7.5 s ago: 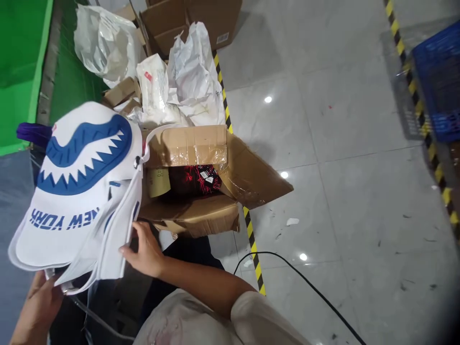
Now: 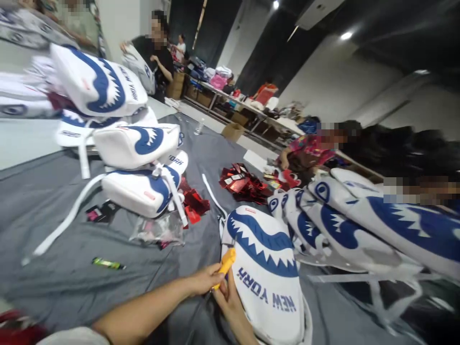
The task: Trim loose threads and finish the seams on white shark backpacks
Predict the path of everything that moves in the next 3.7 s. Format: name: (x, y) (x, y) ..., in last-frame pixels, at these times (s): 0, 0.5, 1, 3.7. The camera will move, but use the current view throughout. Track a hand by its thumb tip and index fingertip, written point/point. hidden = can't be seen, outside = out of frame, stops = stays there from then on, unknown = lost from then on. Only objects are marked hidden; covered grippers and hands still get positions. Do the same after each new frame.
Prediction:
orange-handled thread trimming tool: (226, 263) (227, 308) outside outside
white and blue shark backpack: (263, 271) (263, 271) (263, 271) outside
left hand: (215, 281)/(219, 279) (150, 285)/(153, 273) (176, 281)/(185, 264) outside
right hand: (220, 287)/(223, 266) (209, 294)/(207, 300) (256, 339)/outside outside

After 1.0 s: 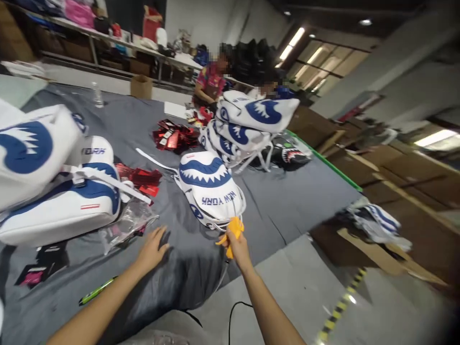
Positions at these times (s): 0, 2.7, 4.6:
orange-handled thread trimming tool: (234, 232) (340, 277) (344, 264)
white and blue shark backpack: (209, 188) (261, 229) (251, 223)
left hand: (168, 244)/(168, 229) (275, 260)/(263, 256) (273, 234)/(271, 238)
right hand: (225, 227)/(223, 235) (338, 276)/(330, 275) (355, 264)/(343, 264)

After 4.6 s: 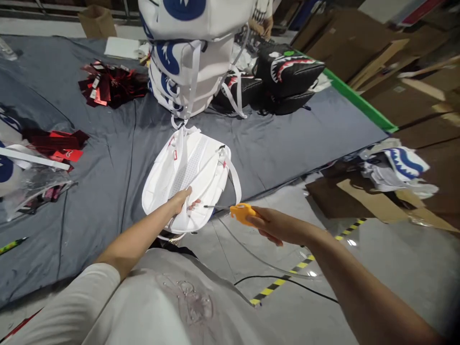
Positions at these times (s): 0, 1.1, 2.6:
orange-handled thread trimming tool: (242, 213) (222, 231) (221, 273)
white and blue shark backpack: (187, 179) hidden (198, 178)
right hand: (249, 212)/(246, 212) (218, 238)/(219, 236) (218, 276)/(216, 269)

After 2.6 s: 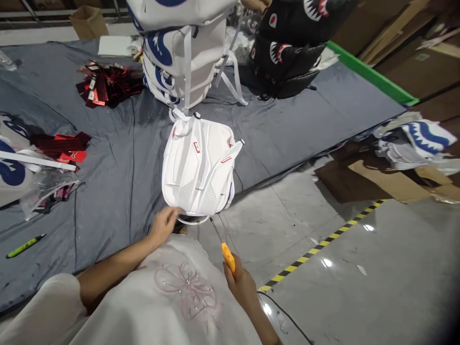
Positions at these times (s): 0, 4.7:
orange-handled thread trimming tool: (228, 256) (221, 189)
white and blue shark backpack: (199, 167) (169, 171)
left hand: (181, 208)/(184, 206) (192, 172)/(191, 172)
right hand: (225, 259)/(223, 253) (218, 194)/(222, 194)

